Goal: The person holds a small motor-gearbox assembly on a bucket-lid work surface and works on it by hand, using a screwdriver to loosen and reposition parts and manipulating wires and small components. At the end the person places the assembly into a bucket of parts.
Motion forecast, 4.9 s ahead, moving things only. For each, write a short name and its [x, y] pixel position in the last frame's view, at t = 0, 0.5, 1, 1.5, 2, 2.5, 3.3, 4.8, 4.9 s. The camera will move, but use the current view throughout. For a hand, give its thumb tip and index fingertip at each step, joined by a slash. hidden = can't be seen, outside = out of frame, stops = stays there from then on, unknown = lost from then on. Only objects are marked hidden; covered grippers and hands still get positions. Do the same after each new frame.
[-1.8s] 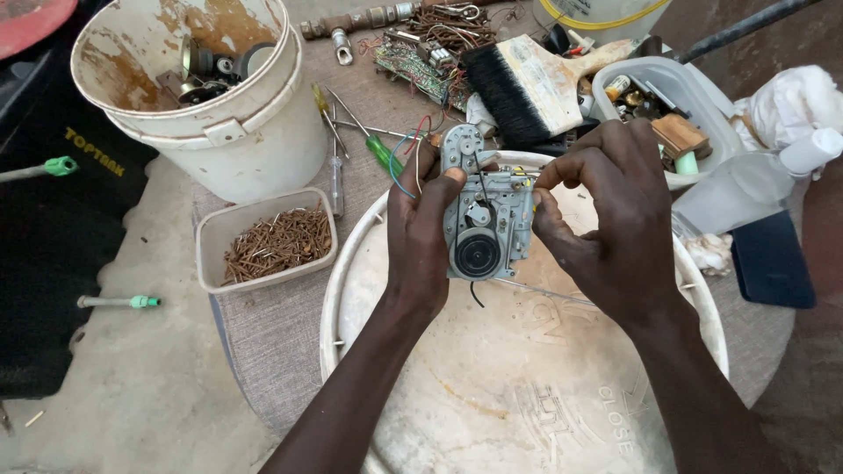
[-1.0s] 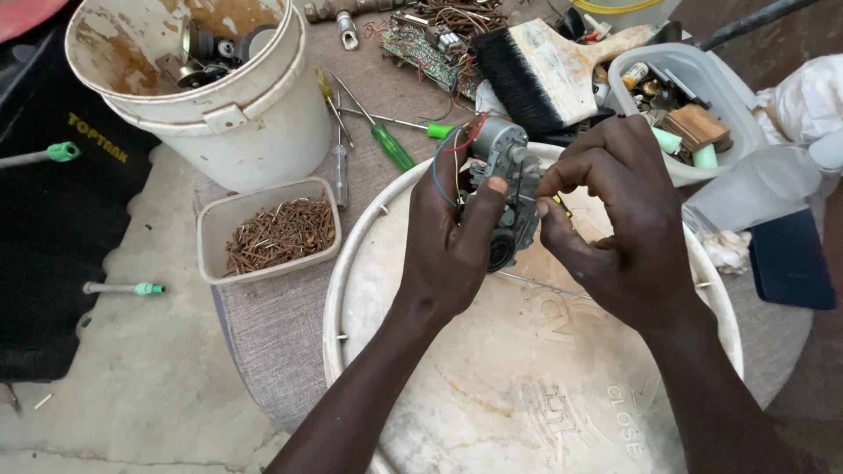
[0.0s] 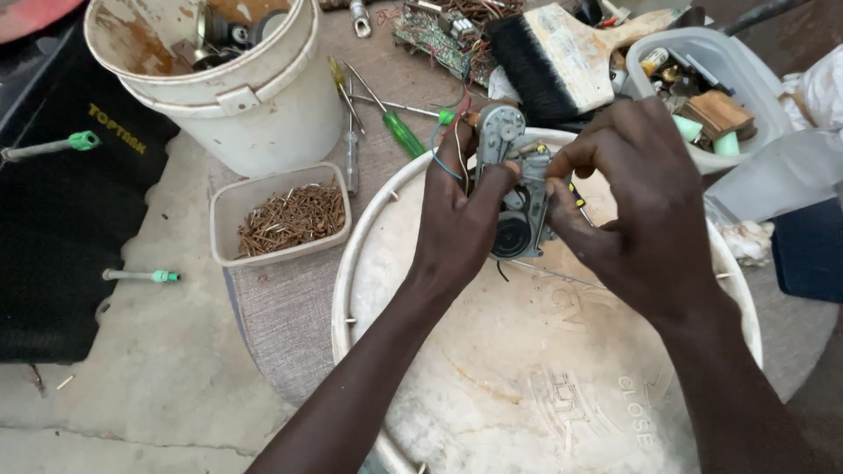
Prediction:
grey motor-gearbox assembly with wires: [516, 191] [520, 185] [521, 183] [522, 185] [519, 183] [522, 180] [522, 173] [521, 165] [522, 164]
left hand: [510, 167]/[509, 107] [517, 166]/[512, 108] [513, 162]/[505, 104] [513, 168]/[512, 112] [519, 166]/[510, 107] [519, 173]/[512, 104] [522, 182]/[519, 102] stops
right hand: [551, 179]/[565, 176] [557, 165]/[565, 166] [515, 188]/[539, 170] [538, 168]/[554, 177] [539, 173]/[547, 177] [548, 168]/[558, 180] [545, 166]/[567, 178] [541, 167]/[554, 174] [543, 168]/[557, 173]

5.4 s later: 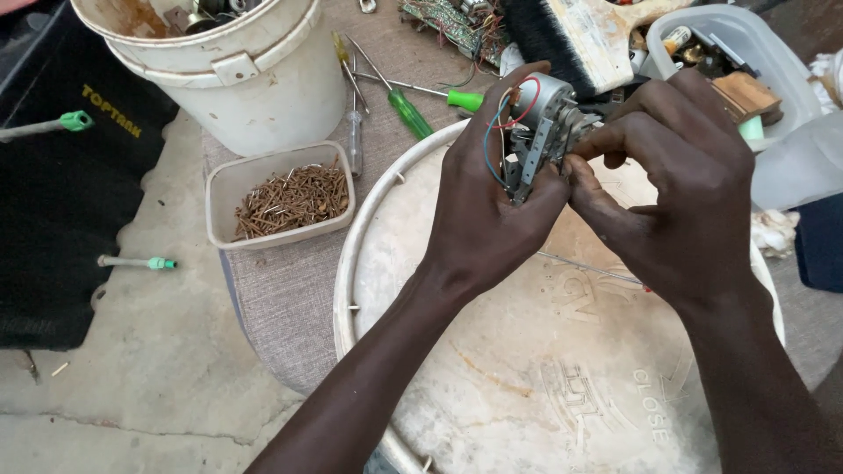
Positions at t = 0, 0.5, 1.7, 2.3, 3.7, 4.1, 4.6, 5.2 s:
grey motor-gearbox assembly with wires: [543, 141] [542, 138] [530, 156] [528, 153] [544, 168] [555, 185] [560, 225] [529, 275]
left hand: [555, 169]/[549, 69] [557, 165]/[546, 67] [554, 135]/[512, 82] [551, 132]/[509, 76] [558, 152]/[490, 76] [571, 155]/[537, 98] [584, 203]/[556, 144] [540, 241]/[496, 198]
right hand: [571, 144]/[591, 161] [577, 145]/[597, 157] [566, 136]/[585, 144] [560, 144]/[570, 135] [586, 165]/[597, 175] [616, 178]/[628, 179] [592, 225]/[611, 223] [554, 275]/[568, 273]

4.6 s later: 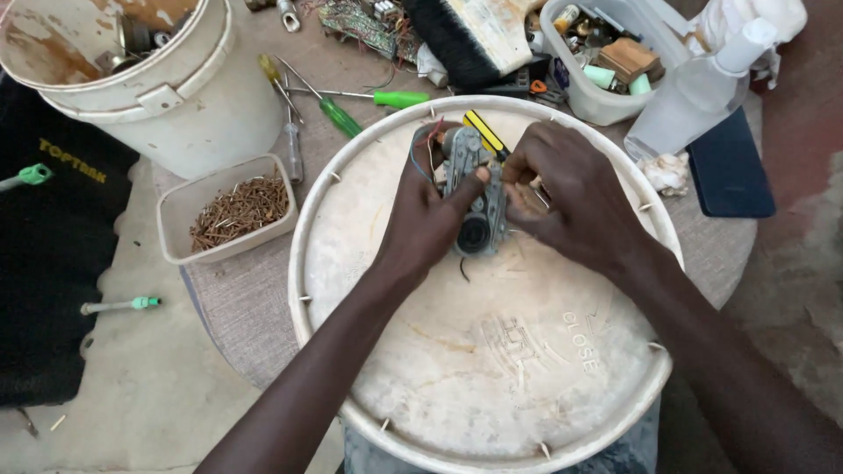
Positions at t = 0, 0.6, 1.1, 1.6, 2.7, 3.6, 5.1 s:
grey motor-gearbox assembly with wires: [474, 192] [457, 241] [469, 256] [474, 258] [478, 255] [467, 262] [467, 255]
left hand: [490, 168]/[462, 122] [456, 208]/[416, 177] [464, 231]/[475, 218] [477, 234]/[477, 234] [477, 229]/[475, 228] [479, 236]/[482, 235] [476, 234]/[481, 234]
right hand: [500, 187]/[513, 182] [481, 237]/[491, 233] [481, 229]/[489, 231] [493, 226]/[496, 229] [515, 254]/[508, 242] [504, 284]/[498, 265] [512, 264]/[498, 253]

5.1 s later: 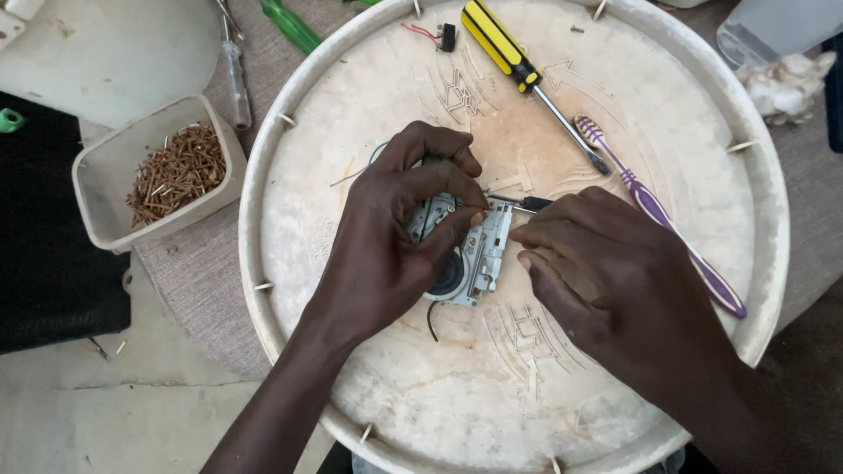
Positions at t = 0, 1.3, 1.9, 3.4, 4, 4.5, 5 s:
grey motor-gearbox assembly with wires: [464, 244] [463, 247] [461, 253] [459, 234] [465, 240] [450, 238] [444, 233]
left hand: [478, 211]/[485, 213] [459, 211]/[462, 218] [449, 210]/[451, 210] [291, 172]/[345, 157] [386, 275]/[393, 247] [392, 250]/[403, 254] [359, 239]/[392, 235]
right hand: [529, 252]/[511, 234] [515, 212]/[505, 199] [481, 218]/[500, 215] [501, 213]/[500, 215] [510, 222]/[504, 221] [510, 231]/[506, 228] [510, 224]/[502, 216]

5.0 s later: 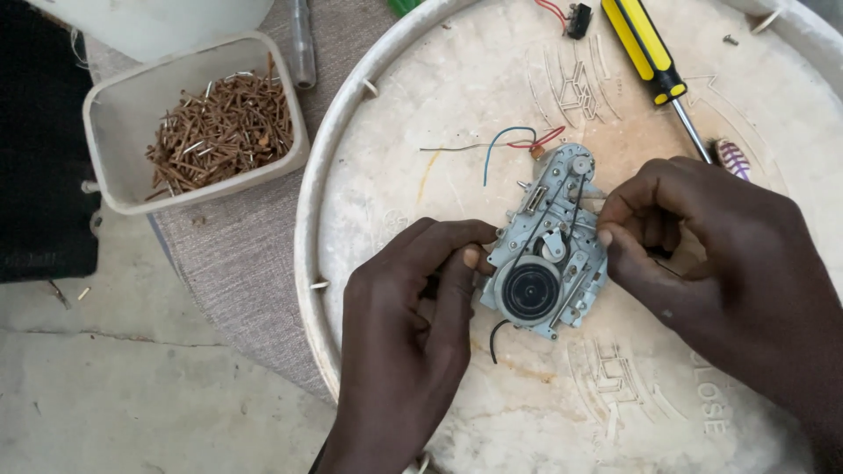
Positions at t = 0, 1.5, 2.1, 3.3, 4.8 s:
grey motor-gearbox assembly with wires: [551, 246] [594, 157] [595, 162] [619, 167] [619, 161]
left hand: [471, 245]/[501, 243] [582, 176]/[604, 150] [582, 178]/[624, 157] [616, 188]/[641, 210] [647, 203]/[668, 208]
right hand: [612, 243]/[607, 233] [665, 200]/[662, 201] [668, 197]/[642, 197] [640, 186]/[642, 201] [626, 235]/[645, 210]

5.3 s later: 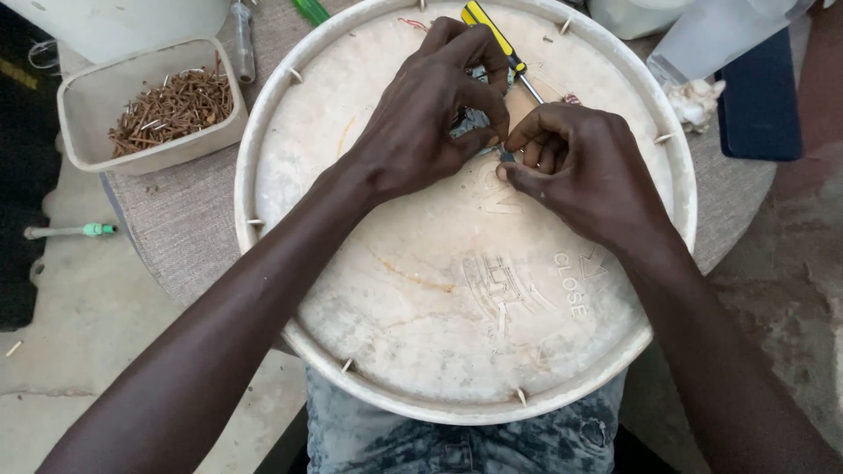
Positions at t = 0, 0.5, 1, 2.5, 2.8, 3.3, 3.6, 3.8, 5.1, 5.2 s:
left hand: [493, 134]/[504, 137] [501, 141]/[505, 140] [493, 149]/[506, 147] [501, 162]/[506, 156] [492, 139]/[498, 138] [491, 143]/[496, 139] [489, 145]/[498, 141] [488, 144]/[498, 142] [484, 131]/[492, 131] [484, 134]/[490, 132]
right hand: [502, 173]/[510, 153] [498, 177]/[508, 153] [496, 178]/[513, 157] [515, 184]/[502, 168] [502, 177]/[491, 153] [492, 167]/[485, 155] [492, 170]/[485, 159] [492, 171]/[486, 160] [498, 166]/[484, 155] [500, 170]/[485, 155]

